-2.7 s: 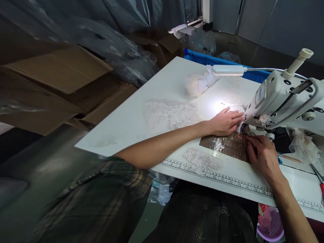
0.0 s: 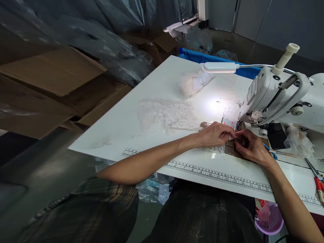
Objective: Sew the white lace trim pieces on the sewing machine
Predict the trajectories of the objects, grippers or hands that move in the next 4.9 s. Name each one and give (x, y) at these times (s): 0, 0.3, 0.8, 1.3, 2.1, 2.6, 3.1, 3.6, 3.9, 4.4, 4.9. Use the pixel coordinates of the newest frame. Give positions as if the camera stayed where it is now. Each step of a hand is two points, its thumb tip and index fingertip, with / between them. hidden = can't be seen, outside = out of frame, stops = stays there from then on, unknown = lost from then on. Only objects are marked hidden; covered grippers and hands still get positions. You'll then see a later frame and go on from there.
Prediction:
white lace piece: (219, 143) (217, 145) (216, 146) (216, 145) (226, 143) (222, 146) (224, 144) (227, 140) (229, 143) (232, 140) (230, 145)
left hand: (228, 136)/(233, 138) (232, 139)/(234, 130) (233, 141)/(235, 129) (233, 144)/(235, 133) (233, 146)/(237, 136) (229, 151)/(229, 152) (234, 140)/(229, 138) (235, 146)/(238, 133) (234, 137)/(239, 137) (237, 128)/(233, 129) (237, 134)/(233, 135)
right hand: (236, 143)/(233, 136) (235, 141)/(233, 138) (235, 141)/(235, 143) (238, 139)/(238, 138) (238, 138)/(239, 140) (246, 152)/(246, 155) (231, 144)/(229, 139) (232, 138)/(235, 144) (236, 141)/(238, 143) (235, 144)/(238, 144) (233, 141)/(238, 145)

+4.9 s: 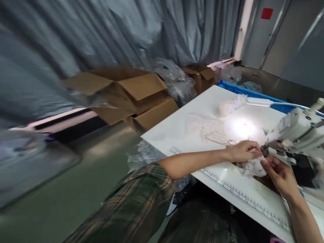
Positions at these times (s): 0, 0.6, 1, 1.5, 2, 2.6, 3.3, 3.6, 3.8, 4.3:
white lace piece: (254, 167) (252, 167) (251, 168) (251, 170) (247, 167) (250, 169) (251, 166) (255, 166) (255, 167) (259, 171)
left hand: (262, 157)/(258, 157) (262, 167)/(261, 157) (262, 167)/(260, 157) (262, 170)/(259, 167) (258, 162)/(254, 165) (250, 163)/(251, 166) (255, 161)/(250, 160) (252, 159)/(246, 159) (255, 159)/(251, 157) (267, 177)/(267, 175)
right hand: (260, 162)/(262, 168) (270, 159)/(265, 163) (259, 166)/(260, 166) (268, 160)/(267, 165) (274, 176)/(277, 183) (277, 160)/(272, 166) (266, 165)/(263, 175) (264, 166)/(261, 172) (273, 164)/(267, 169) (276, 165)/(268, 171)

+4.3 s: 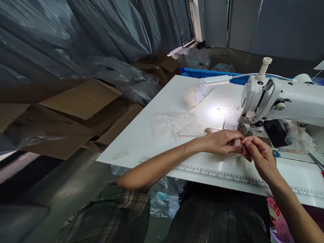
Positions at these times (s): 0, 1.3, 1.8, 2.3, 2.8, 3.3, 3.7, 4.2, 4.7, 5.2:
white lace piece: (233, 149) (228, 145) (227, 149) (228, 146) (228, 136) (229, 136) (226, 138) (228, 146) (226, 144) (226, 142)
left hand: (243, 152)/(243, 149) (234, 134)/(236, 129) (236, 140)/(231, 137) (235, 134)/(236, 129) (231, 124)/(233, 121) (236, 145)/(234, 142) (237, 153)/(234, 153) (227, 159)/(226, 159) (228, 153)/(230, 151) (225, 151)/(229, 154)
right hand: (244, 139)/(241, 146) (255, 147)/(252, 151) (239, 148)/(241, 138) (234, 144)/(237, 145) (243, 146)/(245, 149) (255, 157)/(255, 164) (255, 154)/(251, 155) (243, 142)/(233, 135) (242, 144)/(231, 140) (242, 144)/(231, 138)

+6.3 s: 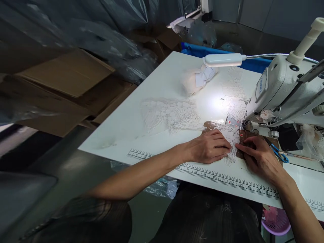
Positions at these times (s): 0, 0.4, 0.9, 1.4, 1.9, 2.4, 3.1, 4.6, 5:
white lace piece: (230, 140) (229, 139) (229, 144) (232, 139) (233, 141) (234, 140) (235, 140) (238, 129) (236, 131)
left hand: (228, 154)/(230, 155) (231, 158)/(231, 149) (236, 139)/(233, 134) (238, 135)/(239, 128) (239, 135)/(241, 129) (238, 135)/(242, 129) (236, 140)/(239, 135) (235, 137)/(233, 138) (235, 126)/(242, 125)
right hand: (245, 151)/(233, 146) (245, 149)/(234, 145) (245, 149)/(234, 144) (246, 145)/(237, 137) (246, 146)/(237, 137) (246, 145)/(238, 137) (246, 143)/(239, 134) unknown

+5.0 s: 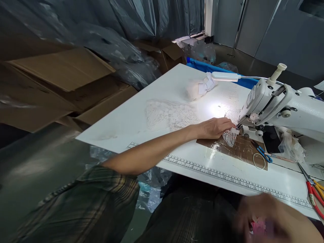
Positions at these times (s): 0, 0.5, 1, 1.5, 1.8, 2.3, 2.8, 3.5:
left hand: (229, 129)/(235, 129) (231, 138)/(225, 140) (231, 142)/(227, 144) (230, 142)/(226, 145) (228, 146)/(226, 147) (228, 148)/(226, 146) (229, 144)/(229, 143) (233, 129)/(232, 132)

